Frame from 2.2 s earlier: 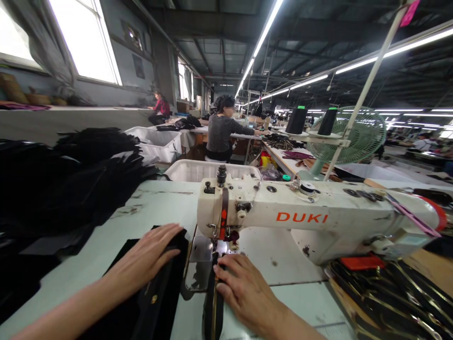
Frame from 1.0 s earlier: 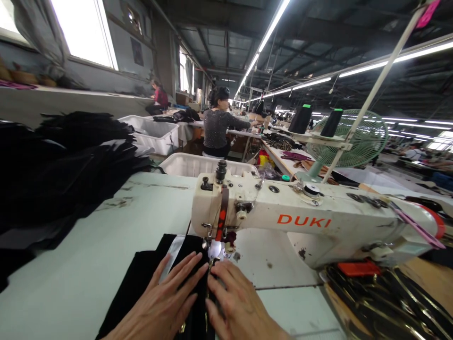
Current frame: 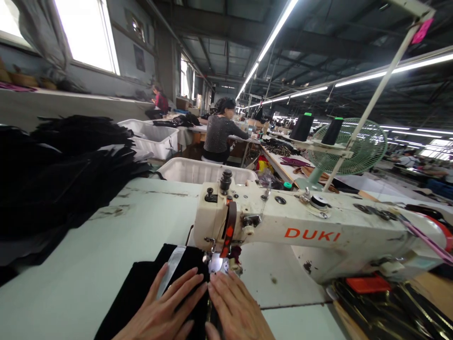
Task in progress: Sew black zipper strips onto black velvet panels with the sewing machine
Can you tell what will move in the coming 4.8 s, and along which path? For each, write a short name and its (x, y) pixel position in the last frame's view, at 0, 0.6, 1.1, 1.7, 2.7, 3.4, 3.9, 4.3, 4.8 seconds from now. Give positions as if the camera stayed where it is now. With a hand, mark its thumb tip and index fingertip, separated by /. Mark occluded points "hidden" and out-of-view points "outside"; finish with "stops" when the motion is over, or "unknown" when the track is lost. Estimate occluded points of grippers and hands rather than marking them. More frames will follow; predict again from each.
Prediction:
black velvet panel with white label and leather trim: (157, 295) (160, 283) (159, 283) (159, 280) (160, 279) (159, 278) outside (155, 328) outside
black zipper strip with gold teeth: (210, 310) (210, 300) (209, 296) (211, 295) (210, 297) (210, 303) outside (255, 306) outside
left hand: (186, 312)/(210, 288) (188, 295)/(215, 281) (191, 304)/(209, 280) (188, 301)/(212, 278) (183, 300)/(210, 276) (183, 294)/(209, 274) outside (165, 325)/outside outside
right hand: (207, 316)/(206, 285) (205, 300)/(208, 270) (205, 306)/(206, 275) (206, 301)/(204, 273) (205, 295)/(208, 273) (210, 292)/(210, 269) outside (266, 300)/(247, 314) outside

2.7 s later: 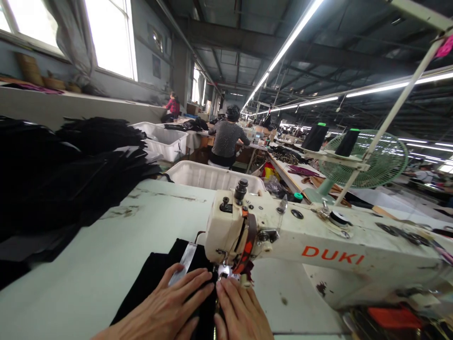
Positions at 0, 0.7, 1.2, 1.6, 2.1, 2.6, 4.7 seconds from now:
black velvet panel with white label and leather trim: (166, 288) (165, 287) outside outside outside outside (160, 314)
black zipper strip with gold teeth: (217, 314) (217, 320) outside (269, 331) outside outside (218, 327)
left hand: (188, 313)/(217, 289) (188, 307)/(217, 288) outside outside outside outside outside
right hand: (212, 311)/(215, 286) (217, 307)/(217, 281) outside (283, 327)/(259, 339) outside outside (230, 290)/(221, 283)

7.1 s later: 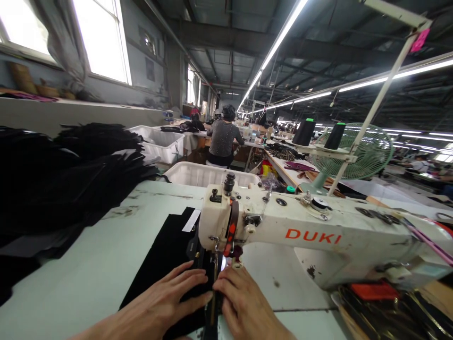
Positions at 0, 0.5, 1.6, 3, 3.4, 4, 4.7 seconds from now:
black velvet panel with white label and leather trim: (173, 260) (174, 247) (177, 240) (265, 287) (263, 317) (268, 333) (281, 325)
black zipper strip with gold teeth: (214, 279) (216, 265) (214, 267) (220, 289) (211, 309) (209, 331) (223, 327)
plain black velvet panel: hidden hidden hidden (76, 203) (100, 290) (141, 328) (139, 338)
left hand: outside/(216, 294) (185, 322)/(213, 284) (196, 273)/(210, 256) (73, 196)/(66, 197) (129, 301)/(116, 318) (174, 321)/(186, 317) (175, 299)/(171, 277)
right hand: (229, 300)/(211, 296) (226, 300)/(210, 283) (237, 285)/(220, 270) (236, 300)/(220, 292) (209, 337)/(203, 307) outside/(201, 313) outside/(214, 311)

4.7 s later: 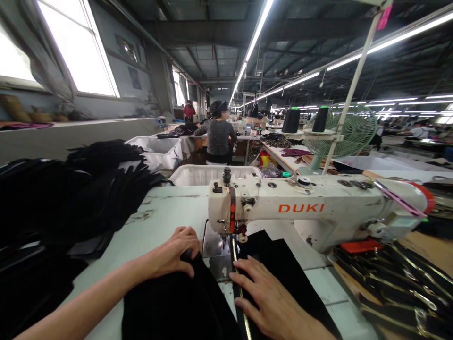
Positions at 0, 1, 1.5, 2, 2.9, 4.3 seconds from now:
black velvet panel with white label and leather trim: (283, 279) (288, 303) hidden hidden (264, 262) (262, 256)
black zipper strip with gold teeth: (239, 288) hidden hidden hidden (228, 269) (227, 263)
plain black velvet panel: (177, 302) (174, 315) (196, 303) (194, 293) (189, 270) (190, 264)
left hand: (199, 274)/(193, 259) (199, 264)/(199, 263) (215, 267)/(230, 261) (226, 301)/(238, 274) (213, 287)/(227, 258) (213, 280)/(228, 256)

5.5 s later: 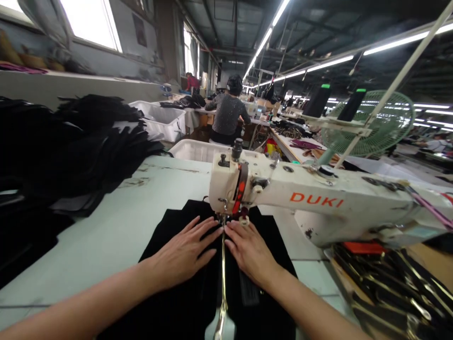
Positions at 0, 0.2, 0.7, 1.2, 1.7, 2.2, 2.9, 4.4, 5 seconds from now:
black velvet panel with white label and leather trim: (260, 269) (265, 280) (271, 284) (270, 283) (263, 272) (260, 249) (258, 231) (261, 229) (260, 226)
black zipper strip with gold teeth: (224, 269) (221, 276) (225, 269) (224, 271) (221, 261) (221, 242) (222, 225) stops
plain black velvet panel: (177, 269) (168, 279) (169, 280) (168, 280) (172, 270) (177, 246) (183, 221) (182, 221) (181, 217)
left hand: (210, 255)/(224, 236) (211, 320)/(221, 269) (198, 336)/(223, 308) (199, 339)/(226, 319) (200, 334)/(221, 321) unknown
right hand: (226, 244)/(221, 232) (230, 280)/(222, 264) (232, 336)/(213, 304) (230, 328)/(210, 309) (222, 306)/(212, 301) (224, 267)/(213, 267) (226, 241)/(216, 235) (231, 231)/(227, 220) (233, 236)/(225, 227)

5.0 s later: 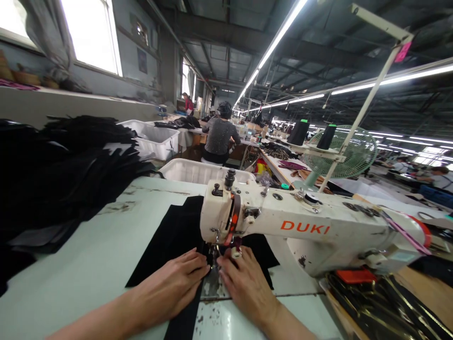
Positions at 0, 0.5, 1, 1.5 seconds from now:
plain black velvet panel: (170, 247) (172, 245) (174, 239) (174, 239)
left hand: (198, 280)/(213, 279) (199, 270)/(220, 268) (198, 264)/(215, 260) (199, 266)/(215, 262)

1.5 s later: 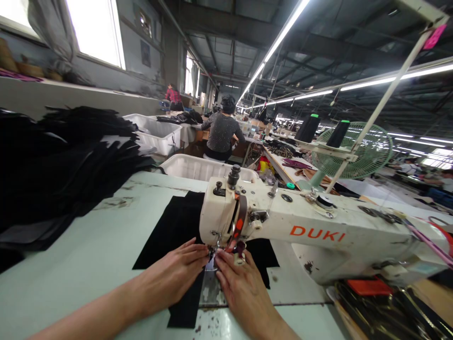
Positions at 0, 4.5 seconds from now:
left hand: (199, 268)/(217, 264) (178, 304)/(187, 304)
right hand: (219, 269)/(213, 257) (219, 296)/(209, 281)

